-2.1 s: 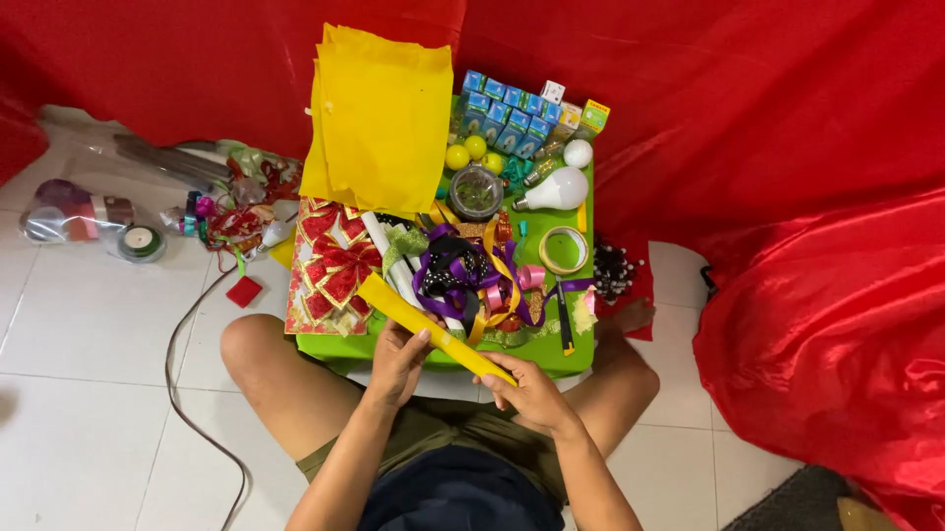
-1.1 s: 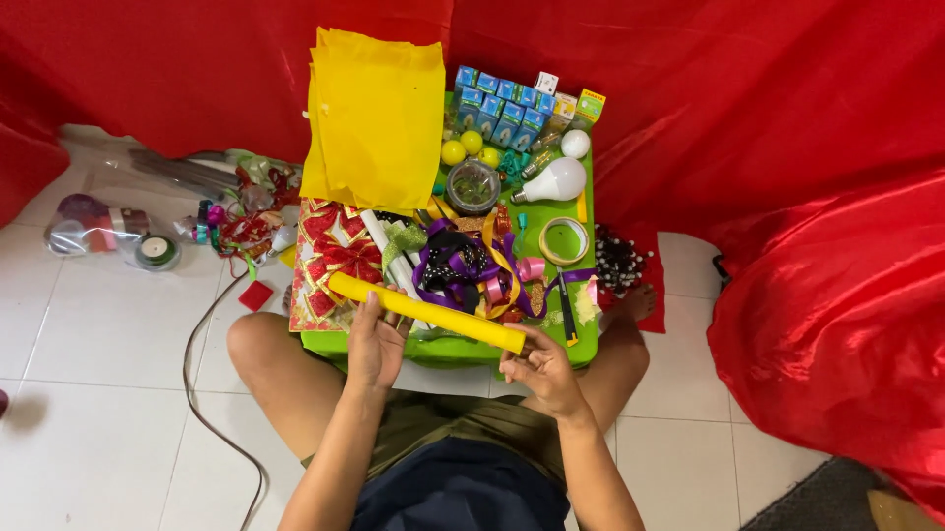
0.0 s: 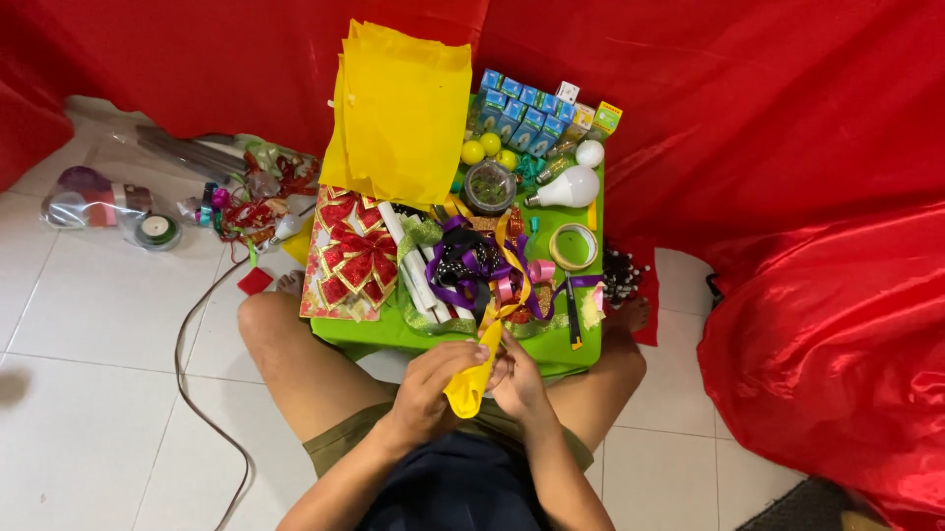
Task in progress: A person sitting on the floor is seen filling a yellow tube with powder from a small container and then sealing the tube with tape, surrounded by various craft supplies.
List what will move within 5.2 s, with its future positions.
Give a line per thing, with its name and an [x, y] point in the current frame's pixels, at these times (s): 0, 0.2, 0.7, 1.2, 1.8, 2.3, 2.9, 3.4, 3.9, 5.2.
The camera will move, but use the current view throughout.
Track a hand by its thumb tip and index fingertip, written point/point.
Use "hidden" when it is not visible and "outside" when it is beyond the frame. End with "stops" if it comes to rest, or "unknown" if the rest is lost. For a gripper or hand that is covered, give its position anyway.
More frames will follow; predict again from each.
yellow fabric-wrapped tube: [474, 372] [462, 342] [455, 319] [465, 349] [466, 336] [463, 344] [469, 346] [475, 349] [476, 352] [477, 357]
left hand: [490, 380]/[485, 355] [468, 356]/[463, 333] [395, 300]/[379, 279] [437, 330]/[418, 280] [408, 323]/[404, 300] [429, 320]/[415, 313] [448, 329]/[435, 312] [450, 326]/[445, 321] [459, 345]/[451, 328] [454, 350]/[445, 327]
right hand: [507, 327]/[487, 336] [531, 327]/[517, 327] [530, 354]/[541, 339] [512, 397]/[479, 379] [484, 385]/[483, 362] [475, 392]/[479, 366] [479, 383]/[486, 361] [481, 384]/[489, 362] [483, 389]/[492, 360] [488, 402]/[477, 378]

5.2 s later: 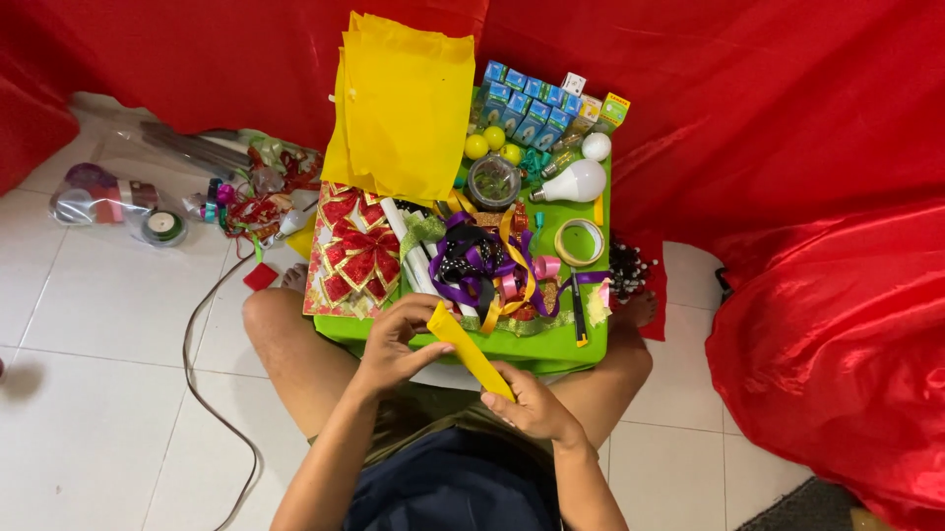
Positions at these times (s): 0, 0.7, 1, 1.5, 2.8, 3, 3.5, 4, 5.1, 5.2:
yellow fabric-wrapped tube: [474, 355] [482, 349] [479, 352] [477, 356] [497, 343] [497, 345] [480, 317] [493, 337] [485, 358] [481, 370]
left hand: [450, 349]/[440, 326] [452, 340]/[447, 315] [448, 350]/[450, 330] [442, 356]/[435, 342] [473, 363]/[471, 346] [470, 364]/[465, 349] [455, 355]/[465, 345] [471, 378]/[482, 377] [462, 392]/[473, 392] [461, 401]/[470, 404]
right hand: [486, 400]/[475, 376] [492, 380]/[491, 351] [489, 382]/[490, 352] [488, 382]/[489, 353] [505, 348]/[492, 330] [502, 351]/[489, 334] [511, 338]/[540, 310] [498, 342]/[533, 305] [503, 352]/[539, 308] [517, 350]/[533, 302]

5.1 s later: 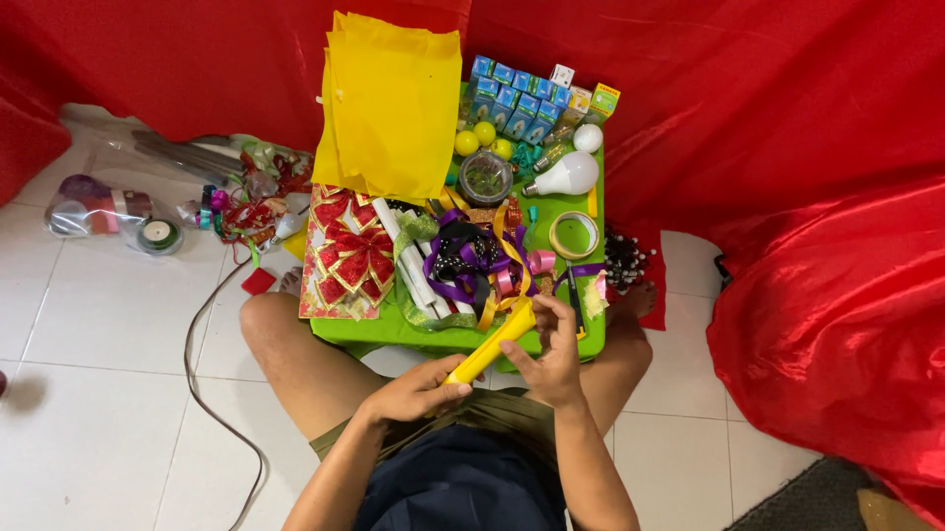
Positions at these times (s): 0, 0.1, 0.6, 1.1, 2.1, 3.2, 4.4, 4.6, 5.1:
yellow fabric-wrapped tube: [486, 351] [482, 363] [477, 386] [472, 380] [482, 352] stops
left hand: [465, 385]/[476, 385] [463, 395]/[473, 397] [459, 408]/[465, 412] [457, 400]/[458, 406] [462, 376]/[478, 358] [446, 373]/[461, 349] [448, 359]/[455, 340] stops
right hand: [504, 344]/[538, 299] [517, 342]/[531, 293] [519, 363]/[533, 344] [514, 348]/[521, 347] [517, 343]/[535, 319] [519, 345]/[525, 340] [511, 346]/[525, 348] [511, 348]/[523, 354] [512, 344]/[520, 340]

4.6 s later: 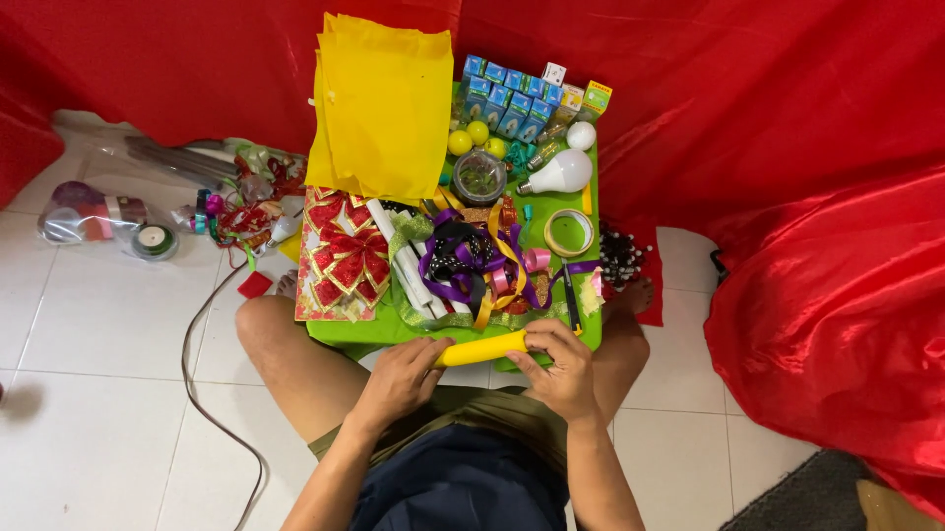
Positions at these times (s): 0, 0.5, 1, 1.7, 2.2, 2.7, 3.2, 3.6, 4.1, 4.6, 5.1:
yellow fabric-wrapped tube: [475, 351] [477, 347] [475, 346] [480, 339] [441, 326] [446, 315] [463, 336] stops
small teal bulb socket: [526, 211] [526, 211] [526, 211] [526, 211] [534, 193] [541, 181] [502, 262] [498, 286] [488, 308] stops
left hand: [442, 361]/[450, 343] [446, 365]/[455, 342] [449, 364]/[457, 343] [481, 393]/[475, 329] [451, 333]/[461, 321] [455, 335]/[461, 320] [468, 358]/[470, 340] [469, 367]/[471, 350] stops
right hand: [507, 346]/[519, 351] [508, 342]/[516, 338] [504, 343]/[527, 327] [502, 317]/[512, 287] [529, 215]/[536, 205] [537, 185]/[543, 177] [507, 272]/[503, 252] [505, 295]/[499, 275] [492, 318]/[484, 295] [472, 338]/[478, 298] [475, 335]/[484, 289]

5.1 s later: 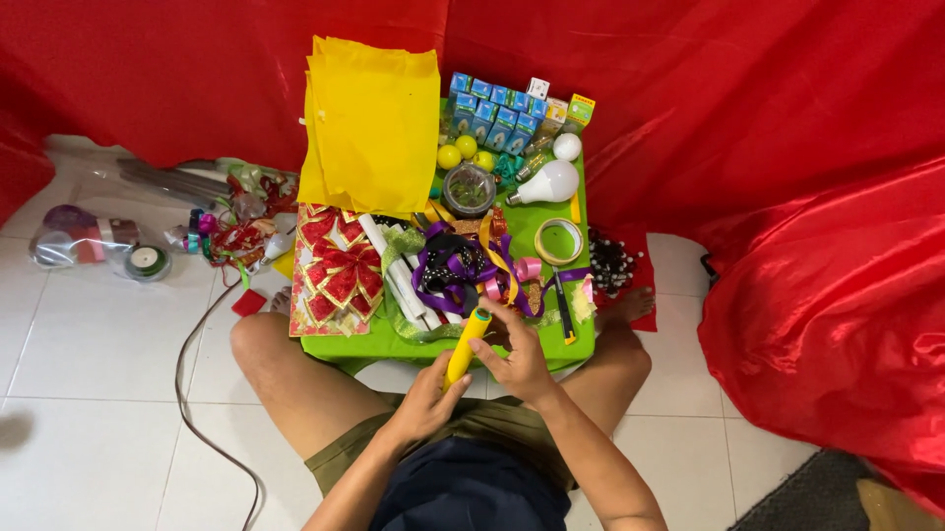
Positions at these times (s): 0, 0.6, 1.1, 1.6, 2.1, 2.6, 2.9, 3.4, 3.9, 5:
yellow fabric-wrapped tube: [462, 354] [511, 312] [513, 331] [493, 353] [405, 334] [406, 347] [419, 345] [459, 365] stops
small teal bulb socket: [483, 313] [577, 270] [574, 280] [524, 302] [397, 262] [406, 278] [427, 285] [486, 325] stops
clear candle-shaped light bulb: [468, 189] [468, 189] [468, 189] [468, 189] [468, 189] [482, 189] [526, 187] [511, 293] stops
left hand: [467, 381]/[468, 363] [434, 353]/[453, 334] [460, 380]/[465, 359] [488, 387]/[493, 379] [418, 349]/[423, 338] [419, 367]/[424, 350] [429, 374]/[433, 358] [458, 393]/[459, 375] stops
right hand: [471, 347]/[479, 301] [554, 284]/[563, 274] [553, 297]/[561, 289] [505, 327]/[512, 312] [493, 228]/[494, 214] [494, 194]/[493, 174] [517, 181]/[522, 163] [532, 289]/[525, 259] [518, 291]/[511, 259] [504, 293]/[501, 263]

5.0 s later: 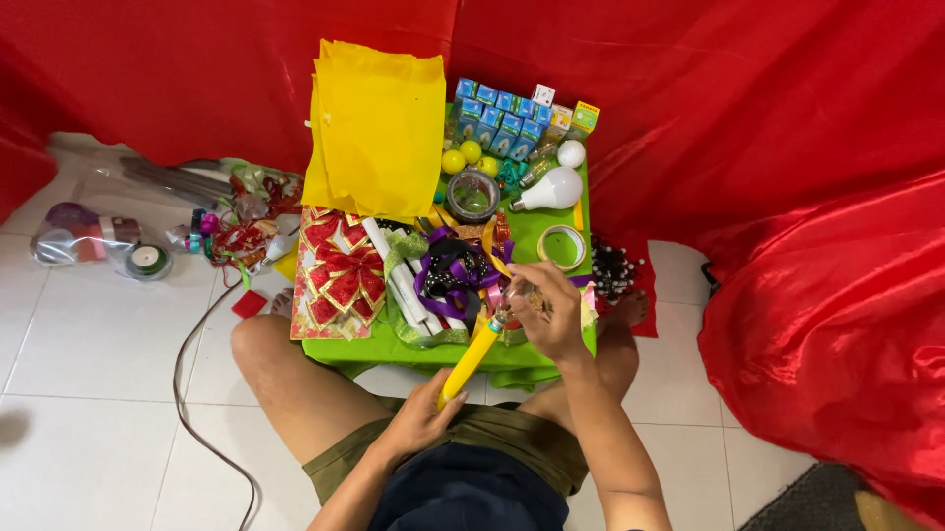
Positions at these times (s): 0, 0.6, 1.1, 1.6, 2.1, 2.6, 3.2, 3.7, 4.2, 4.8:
yellow fabric-wrapped tube: [465, 367] [465, 365] [469, 361] [470, 360] [470, 363] [455, 356] [457, 362] [408, 363] [382, 362] [387, 360]
small teal bulb socket: [495, 326] [495, 323] [498, 318] [500, 319] [500, 318] [479, 307] [465, 299] [405, 293] [365, 290] [368, 289]
clear candle-shaped light bulb: [515, 299] [514, 297] [513, 295] [517, 294] [517, 293] [486, 280] [469, 266] [403, 262] [356, 259] [360, 259]
golden-yellow satin ribbon: [499, 264] [499, 264] [499, 264] [499, 264] [499, 264] [499, 264] [499, 264] [499, 264] [508, 269] [527, 265]
left hand: [463, 399]/[464, 380] [462, 398]/[462, 378] [465, 394]/[465, 374] [466, 394]/[466, 374] [465, 397]/[465, 377] [459, 388]/[456, 367] [445, 384]/[449, 345] [417, 360]/[424, 337] [399, 354]/[400, 337] [403, 354]/[404, 336]
right hand: [510, 299]/[507, 269] [500, 300]/[510, 265] [520, 294]/[513, 255] [521, 299]/[520, 262] [504, 301]/[518, 267] [496, 322]/[492, 278] [462, 360]/[457, 331] [421, 347]/[417, 322] [514, 287]/[514, 278] [529, 286]/[525, 267]

